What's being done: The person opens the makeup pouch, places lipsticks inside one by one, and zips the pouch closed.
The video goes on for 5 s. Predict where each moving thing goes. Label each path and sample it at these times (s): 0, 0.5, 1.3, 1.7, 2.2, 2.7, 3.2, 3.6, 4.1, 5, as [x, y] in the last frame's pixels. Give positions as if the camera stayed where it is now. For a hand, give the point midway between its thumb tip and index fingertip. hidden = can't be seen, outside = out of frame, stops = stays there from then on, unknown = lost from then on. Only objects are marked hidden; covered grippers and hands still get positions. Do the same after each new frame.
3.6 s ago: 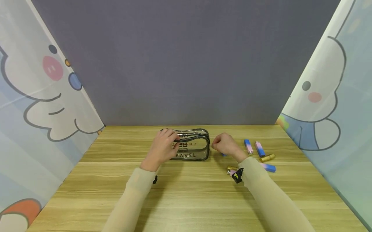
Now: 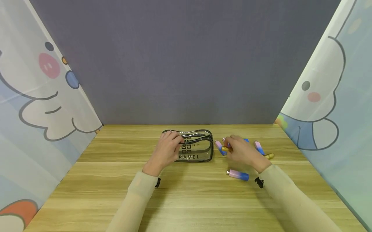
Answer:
gold lipstick tube: [228, 150] [223, 143] [218, 135] [214, 131] [208, 129] [200, 127] [194, 128] [191, 131] [189, 133] [186, 137]
right hand: [229, 153] [224, 147] [218, 138] [214, 134] [207, 131] [199, 128] [193, 130] [189, 132] [186, 135] [186, 139]

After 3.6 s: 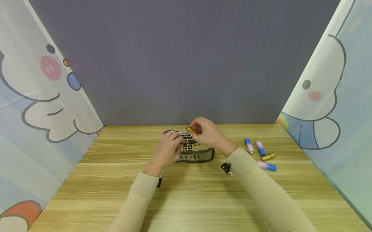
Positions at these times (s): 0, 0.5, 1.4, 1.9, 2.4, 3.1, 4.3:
gold lipstick tube: [193, 131] [191, 134] [188, 137] hidden hidden hidden hidden
right hand: [191, 132] [188, 135] [188, 139] [188, 137] [198, 134] [219, 137] [253, 148]

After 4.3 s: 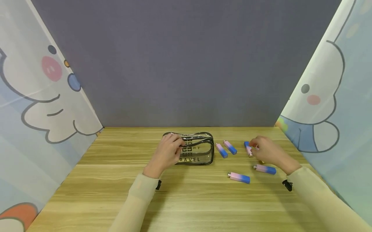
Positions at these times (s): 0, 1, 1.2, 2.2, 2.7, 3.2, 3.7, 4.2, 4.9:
gold lipstick tube: hidden [264, 160] [265, 160] [266, 160] [263, 155] [253, 153] [246, 150] [238, 147] [228, 140]
right hand: [252, 150] [268, 163] [270, 164] [269, 165] [264, 160] [255, 157] [247, 154] [238, 151] [226, 143]

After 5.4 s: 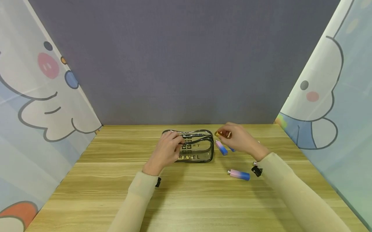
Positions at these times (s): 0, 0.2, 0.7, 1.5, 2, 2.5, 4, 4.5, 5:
gold lipstick tube: [221, 135] [218, 133] [212, 129] [200, 129] [195, 130] [194, 132] [188, 136] hidden hidden
right hand: [219, 137] [217, 136] [209, 131] [196, 131] [192, 132] [190, 134] [188, 140] [193, 137] [203, 131]

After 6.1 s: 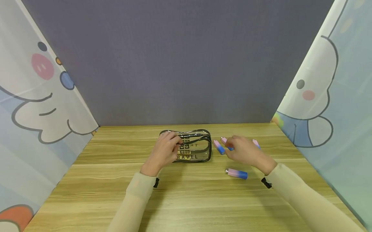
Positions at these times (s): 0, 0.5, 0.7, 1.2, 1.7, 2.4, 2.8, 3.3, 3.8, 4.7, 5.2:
pink and blue lipstick tube: [237, 174] [237, 174] [233, 173] [232, 171] [231, 167] [226, 161] [224, 156] [220, 148] [215, 140] [206, 131] [202, 128]
right hand: [228, 153] [232, 170] [233, 176] [234, 175] [231, 172] [224, 165] [224, 160] [220, 151] [214, 143] [205, 133] [199, 130]

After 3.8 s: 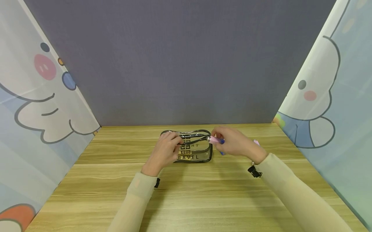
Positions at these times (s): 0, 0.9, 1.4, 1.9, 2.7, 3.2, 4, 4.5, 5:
pink and blue lipstick tube: [216, 140] [207, 131] [203, 128] [198, 128] [193, 131] [192, 134] [190, 135] [190, 136] [197, 153]
right hand: [215, 143] [206, 133] [200, 130] [196, 130] [190, 133] [190, 136] stops

